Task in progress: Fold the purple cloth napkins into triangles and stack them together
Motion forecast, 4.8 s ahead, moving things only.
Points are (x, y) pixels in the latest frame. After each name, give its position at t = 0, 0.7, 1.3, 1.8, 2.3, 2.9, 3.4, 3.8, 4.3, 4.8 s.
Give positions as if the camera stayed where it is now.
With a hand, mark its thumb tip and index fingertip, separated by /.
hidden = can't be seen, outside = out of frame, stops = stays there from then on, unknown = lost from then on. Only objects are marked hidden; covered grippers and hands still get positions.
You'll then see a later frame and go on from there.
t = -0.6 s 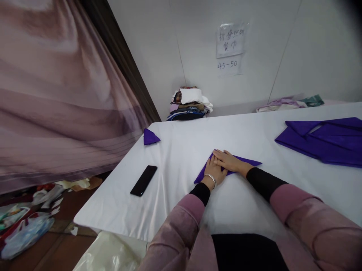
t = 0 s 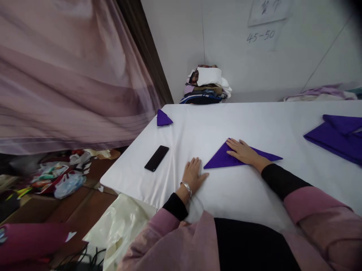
purple cloth napkin: (231, 157) (230, 157) (229, 158) (232, 157) (242, 151) (242, 150) (237, 151) (238, 151) (230, 161) (232, 175)
left hand: (208, 174)/(203, 161) (205, 168)/(207, 169) (204, 168)/(206, 169) (234, 169)/(225, 153) (232, 168)/(224, 152) (232, 153)/(227, 142) (242, 152)/(235, 143) (238, 152)/(231, 142) (223, 151)/(225, 149) (214, 167)/(221, 163)
right hand: (227, 153)/(224, 143) (226, 153)/(224, 143) (226, 153)/(223, 143) (225, 152)/(222, 143) (218, 156)/(217, 145) (223, 153)/(220, 143) (240, 146)/(239, 138) (264, 153)/(265, 143) (245, 166)/(234, 159) (238, 197)/(226, 193)

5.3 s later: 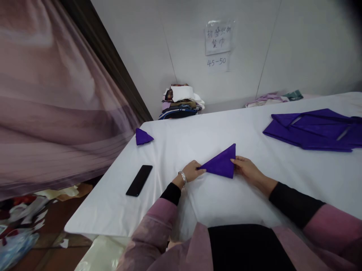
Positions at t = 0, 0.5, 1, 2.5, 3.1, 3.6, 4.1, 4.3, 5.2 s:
left hand: (203, 170)/(202, 172) (204, 165)/(201, 173) (204, 165)/(201, 173) (203, 166)/(200, 170) (198, 167)/(200, 162) (231, 172)/(227, 160) (226, 168)/(223, 160) (225, 168)/(222, 157) unknown
right hand: (230, 160)/(230, 161) (227, 158)/(229, 157) (227, 150)/(230, 151) (229, 150)/(229, 150) (230, 149)/(229, 149) (229, 149)/(230, 150) (212, 156)/(210, 149) (215, 151)/(214, 144) (214, 152)/(214, 145)

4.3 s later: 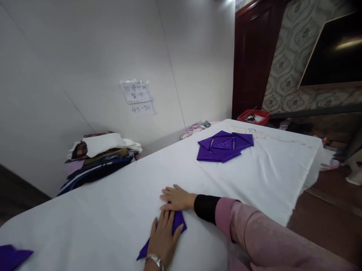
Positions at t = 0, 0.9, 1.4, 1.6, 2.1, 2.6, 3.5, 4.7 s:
purple cloth napkin: (176, 220) (167, 227) (169, 224) (168, 226) (171, 222) (169, 227) (173, 226) (174, 228)

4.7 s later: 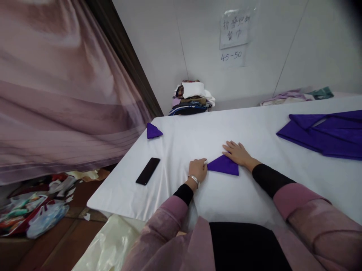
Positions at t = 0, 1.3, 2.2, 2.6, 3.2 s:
left hand: (206, 164)/(207, 160) (231, 167)/(223, 154) (230, 167)/(223, 154) (226, 168)/(219, 157) (220, 161)/(216, 155)
right hand: (223, 152)/(223, 146) (231, 145)/(231, 138) (241, 150)/(240, 146) (231, 161)/(229, 159) (231, 167)/(229, 160)

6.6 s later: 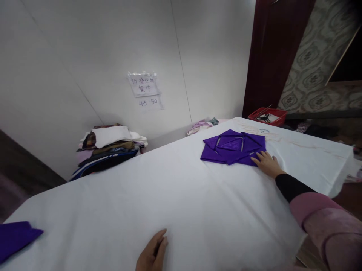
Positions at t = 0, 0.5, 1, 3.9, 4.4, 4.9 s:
purple cloth napkin: (16, 238) (16, 238) (16, 238) hidden hidden (133, 220)
right hand: (256, 162)/(251, 159) (255, 161)/(250, 159) (228, 177)/(224, 169) unknown

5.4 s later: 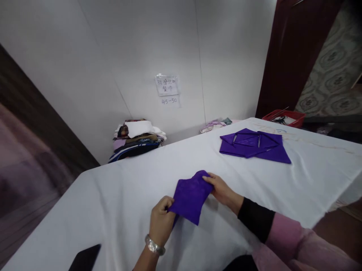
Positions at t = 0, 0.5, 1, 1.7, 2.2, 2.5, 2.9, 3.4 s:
purple cloth napkin: (189, 197) (184, 210) (185, 208) (182, 207) (161, 211) (169, 214) (196, 205) (198, 204)
left hand: (176, 207)/(171, 215) (164, 202)/(162, 201) (159, 204)/(156, 198) (197, 220)/(199, 224) (99, 226)/(99, 234) (110, 221)/(106, 232) (158, 257)/(152, 270) (143, 213)/(141, 210)
right hand: (202, 178)/(201, 177) (190, 192)/(185, 183) (203, 197)/(199, 192) (194, 185)/(198, 187) (194, 198)/(191, 194) (197, 201)/(197, 204) (225, 177)/(224, 178) (216, 172)/(214, 172)

